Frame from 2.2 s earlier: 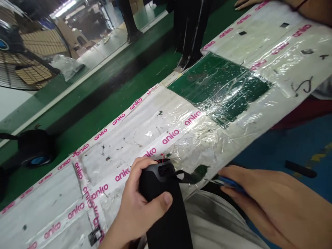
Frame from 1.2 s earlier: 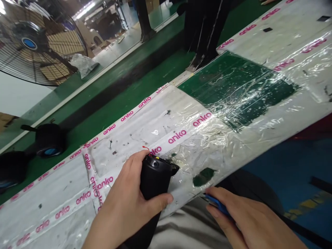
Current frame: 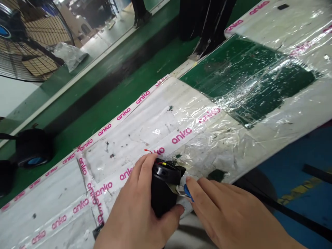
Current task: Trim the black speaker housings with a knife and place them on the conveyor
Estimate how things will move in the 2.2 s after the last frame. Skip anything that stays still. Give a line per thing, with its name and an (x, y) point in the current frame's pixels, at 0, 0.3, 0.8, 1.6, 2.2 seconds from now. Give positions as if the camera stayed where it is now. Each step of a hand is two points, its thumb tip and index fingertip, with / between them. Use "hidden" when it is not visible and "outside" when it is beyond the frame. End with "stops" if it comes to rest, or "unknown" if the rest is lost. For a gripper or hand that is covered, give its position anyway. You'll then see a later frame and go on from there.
black speaker housing: (164, 194) (165, 193) (167, 196) (163, 224) (163, 216)
blue utility knife: (187, 192) (185, 194) (183, 184) (224, 199) (260, 213)
left hand: (170, 198)/(157, 155) (170, 199)/(157, 155) (170, 199)/(158, 156) (182, 201)/(153, 153) (163, 206)/(147, 157)
right hand: (202, 194)/(184, 182) (206, 199)/(187, 184) (209, 194)/(184, 178) unknown

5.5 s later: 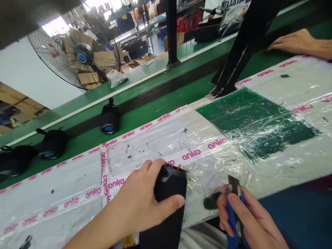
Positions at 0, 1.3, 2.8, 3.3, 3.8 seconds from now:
black speaker housing: (166, 211) (164, 185) (146, 190) (164, 201) (166, 201)
blue utility knife: (234, 211) (182, 186) (224, 201) (226, 199) (208, 203)
left hand: (179, 196)/(166, 166) (168, 184)/(172, 160) (159, 191)/(157, 149) (163, 197)/(170, 162) (168, 204)/(180, 165)
right hand: (227, 188)/(219, 194) (201, 206)/(183, 178) (216, 196)/(210, 187) (220, 194)/(212, 187) (216, 210)/(202, 194)

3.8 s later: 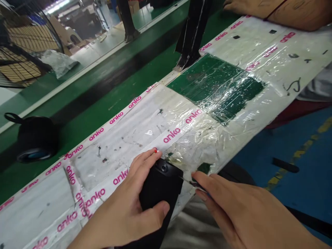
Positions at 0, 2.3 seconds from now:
black speaker housing: (155, 204) (172, 208)
left hand: (159, 201)/(161, 154) (180, 200)/(171, 159)

